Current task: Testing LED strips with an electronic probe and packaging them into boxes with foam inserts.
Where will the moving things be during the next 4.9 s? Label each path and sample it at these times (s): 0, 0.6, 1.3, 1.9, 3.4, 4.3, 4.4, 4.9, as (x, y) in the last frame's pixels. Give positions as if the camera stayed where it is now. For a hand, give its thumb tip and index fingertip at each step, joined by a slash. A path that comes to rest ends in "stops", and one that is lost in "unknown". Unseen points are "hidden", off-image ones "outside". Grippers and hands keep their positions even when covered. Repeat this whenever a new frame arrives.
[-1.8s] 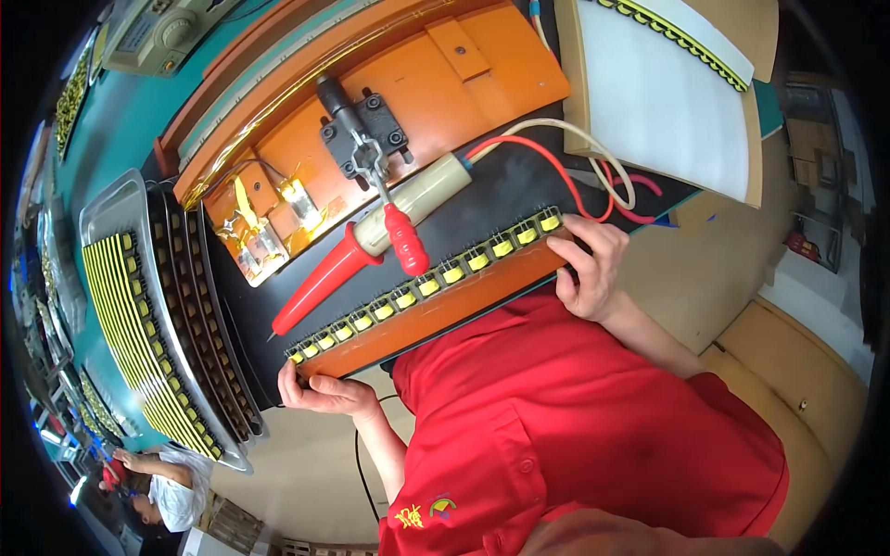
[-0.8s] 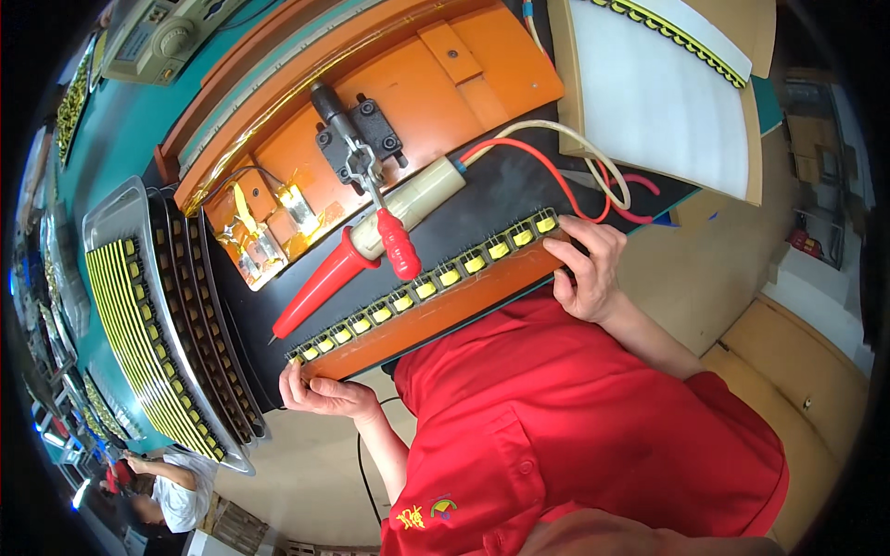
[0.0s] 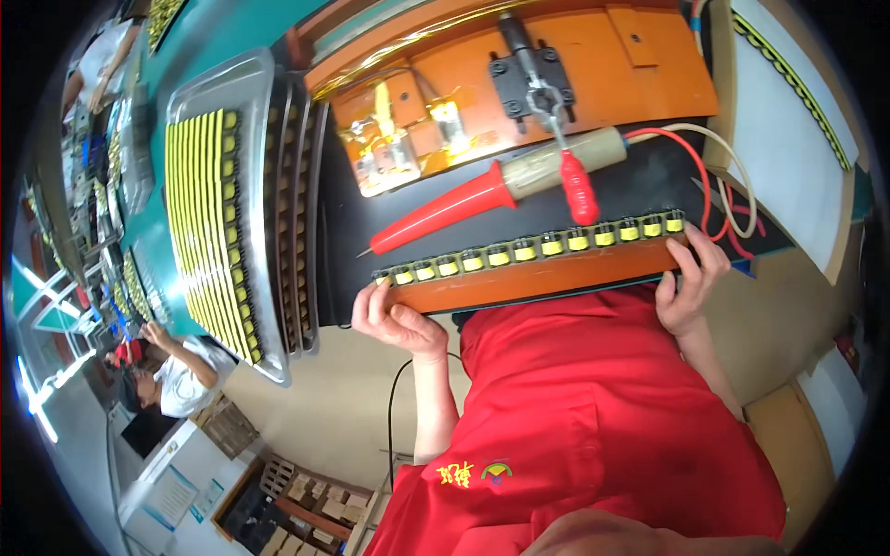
long orange-brown carrier bar: (531, 279) (540, 278) (555, 249) (556, 251) outside outside outside outside
strip of yellow-and-black components: (527, 252) (534, 249) (538, 218) (546, 226) (484, 1) outside stops
red-handled toggle clamp lever: (577, 188) (577, 188) (577, 188) (577, 188) (577, 188) (577, 188) (577, 188) (544, 117)
left hand: (396, 308)/(380, 282) (412, 320)/(373, 309) (424, 311)/(398, 293) (384, 312)/(366, 302) (327, 42)/(315, 44) (331, 31)/(312, 26) stops
right hand: (667, 268)/(675, 238) (675, 272)/(693, 242) (699, 255)/(700, 229) (742, 254)/(731, 234) outside outside outside (604, 218)/(554, 186)

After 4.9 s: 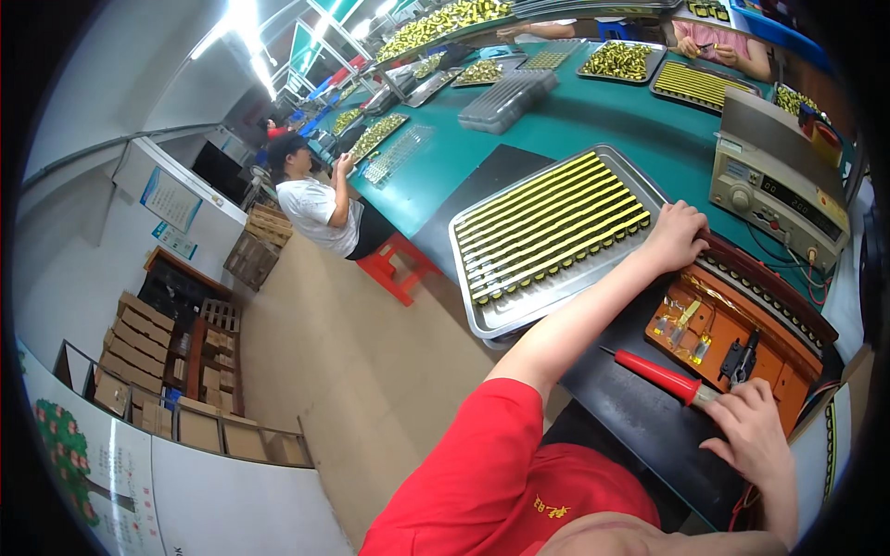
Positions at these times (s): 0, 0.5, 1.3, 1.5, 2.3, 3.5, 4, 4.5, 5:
red and beige high-voltage probe: (693, 392) (693, 392) (689, 395) (683, 400) (772, 494) (778, 390) (762, 392) stops
thin black test probe with cable: hidden hidden hidden hidden hidden (541, 422) (536, 394) (625, 314) (629, 324)
red-handled toggle clamp lever: (744, 376) (752, 345) (760, 346) stops
left hand: (703, 248)/(702, 236) (704, 243)/(700, 233) (647, 387)/(660, 368) (640, 393)/(659, 374) (528, 401)/(528, 393) (539, 425)/(540, 419) (548, 401)/(550, 391) (639, 321)/(639, 312) (644, 325)/(645, 317)
right hand: (713, 442)/(719, 408) (749, 359)/(751, 334) (685, 457)/(688, 443) (686, 454)/(700, 427) (798, 495)/(801, 473) (804, 392)/(816, 374) (785, 396)/(805, 376) (774, 403)/(797, 378) (779, 403)/(801, 380)

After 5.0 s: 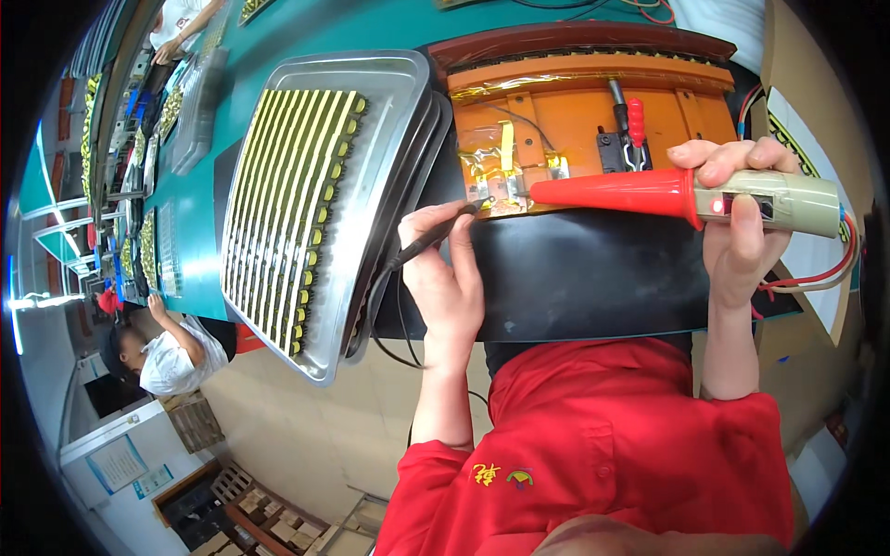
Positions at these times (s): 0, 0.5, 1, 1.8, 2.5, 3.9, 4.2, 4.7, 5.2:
red and beige high-voltage probe: (691, 197) (695, 194) (719, 223) (734, 232) (742, 238) (543, 237) stops
thin black test probe with cable: (439, 232) (431, 215) (433, 214) (460, 206) (458, 208) (471, 292) (495, 268) stops
red-handled toggle clamp lever: (636, 122) (636, 122) (636, 122) (636, 122) (636, 122) (636, 122) (636, 122) (653, 142) (670, 243)
left hand: (459, 216)/(452, 206) (455, 202)/(445, 198) (452, 205)/(439, 200) (485, 199)/(473, 193) (485, 201)/(471, 196) (492, 281)/(481, 280) (473, 295)/(490, 314) (484, 306)/(497, 311) (489, 295)/(500, 307)
right hand: (737, 194)/(752, 145) (741, 197)/(757, 145) (770, 235)/(794, 183) (774, 265)/(805, 209) (749, 256)/(788, 224) (610, 301)/(599, 276) (722, 273)/(716, 245) (653, 155)/(624, 126) (610, 64)/(597, 28)

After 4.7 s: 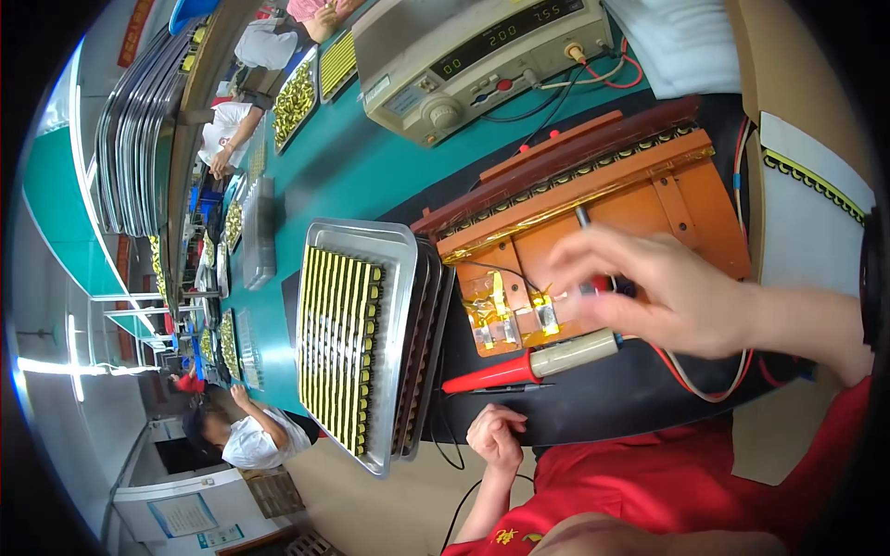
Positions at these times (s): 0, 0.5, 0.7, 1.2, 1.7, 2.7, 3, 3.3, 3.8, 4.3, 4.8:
long orange-brown carrier bar: (559, 160) (546, 166) (567, 163) (702, 106) (831, 226) (821, 226) (826, 227) (826, 225) (823, 201) (825, 207) (825, 197)
strip of yellow-and-black components: (563, 177) (547, 184) (568, 181) (711, 147) (827, 215) (819, 213) (825, 212) (824, 211) (817, 205) (822, 214) (824, 207)
red-handled toggle clamp lever: (599, 284) (613, 375) stops
left hand: (496, 421)/(518, 418) (501, 412)/(520, 414) (507, 405)/(525, 409) (503, 448)/(521, 425) (788, 319)/(795, 271) (773, 328)/(777, 280) (773, 319)/(777, 275) (774, 321)/(776, 275) (779, 299)/(796, 257) (819, 203)/(823, 193) (823, 193)/(823, 183)
right hand: (578, 319)/(565, 279) (569, 184)/(544, 154) (570, 171)/(549, 149) (784, 137)/(761, 86) (853, 243)/(852, 225) (839, 238)/(836, 218) (836, 234)/(831, 214) (836, 231)/(831, 212) (836, 222)/(839, 197) (840, 226)/(848, 213) (829, 170)/(831, 147)

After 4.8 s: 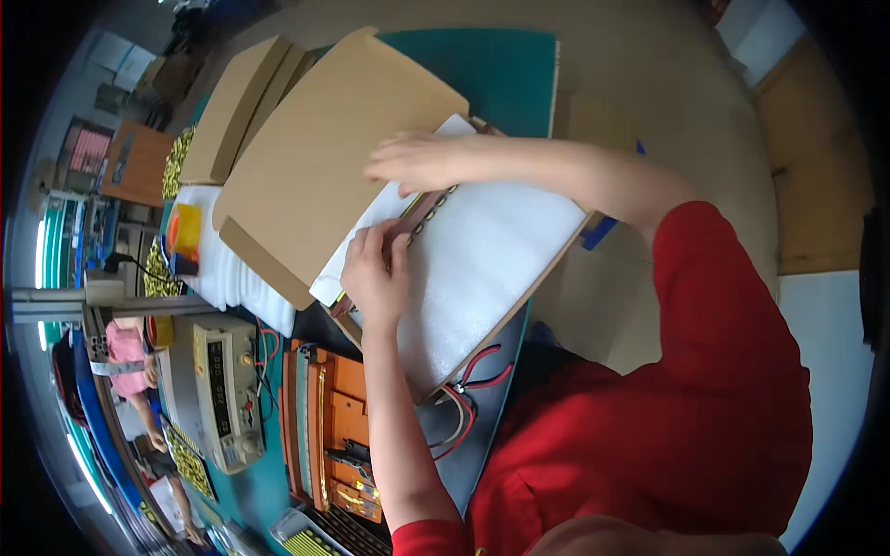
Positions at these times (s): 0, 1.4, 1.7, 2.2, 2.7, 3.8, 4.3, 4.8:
long orange-brown carrier bar: (417, 215) (410, 209) (411, 207) (386, 206) (283, 402) (362, 555) outside outside
strip of yellow-and-black components: (423, 224) hidden hidden (405, 247) stops
long white cardboard divider: (387, 208) (416, 232) (421, 231) (399, 234) (381, 246) stops
left hand: (401, 234)/(395, 227) (397, 220)/(396, 207) (392, 223)/(389, 216) (350, 216)/(345, 227) (346, 480)/(321, 459) outside outside outside
right hand: (402, 190)/(385, 176) (448, 207)/(432, 206) (435, 224)/(418, 227) (422, 225)/(409, 219) (430, 225)/(412, 218) (275, 484)/(264, 478) (290, 519)/(285, 521) (301, 512)/(293, 512)

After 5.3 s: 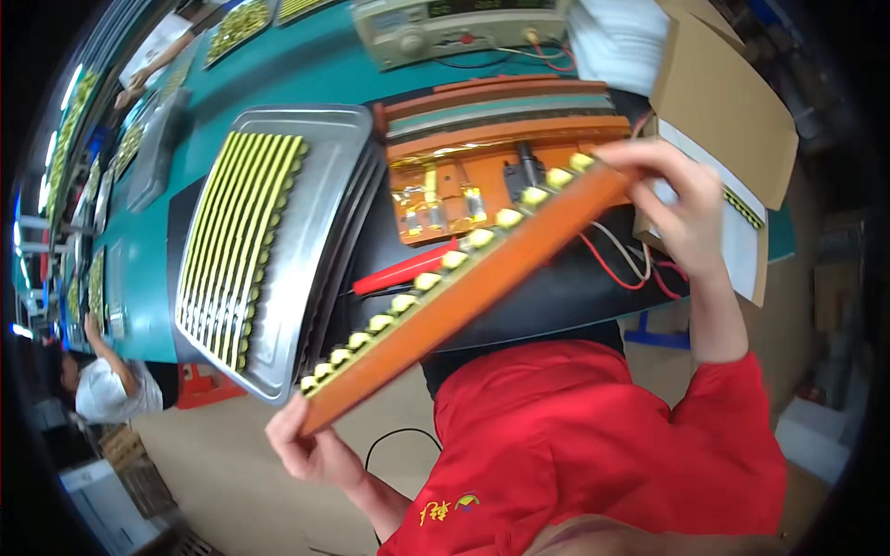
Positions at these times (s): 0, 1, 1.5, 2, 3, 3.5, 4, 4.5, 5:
long orange-brown carrier bar: (473, 289) (524, 336) (529, 340) (525, 339) (523, 338) (522, 320) (543, 122) (520, 93) (490, 100)
strip of yellow-and-black components: (445, 264) (521, 313) (525, 318) (522, 319) (518, 316) (516, 302) (544, 135) (521, 106) (491, 114)
left hand: (311, 403)/(300, 403) (409, 350)/(380, 322) (405, 312)/(403, 317) (427, 328)/(403, 319) (382, 333)/(362, 311) (374, 339)/(376, 323) (376, 155)/(368, 143) (390, 118)/(382, 110) (380, 119)/(370, 110)
right hand: (628, 183)/(612, 160) (610, 340)/(631, 306) (612, 323)/(629, 308) (596, 330)/(621, 302) (611, 339)/(623, 306) (630, 326)/(634, 298) (679, 132)/(674, 121) (626, 93)/(624, 83) (610, 118)/(603, 106)

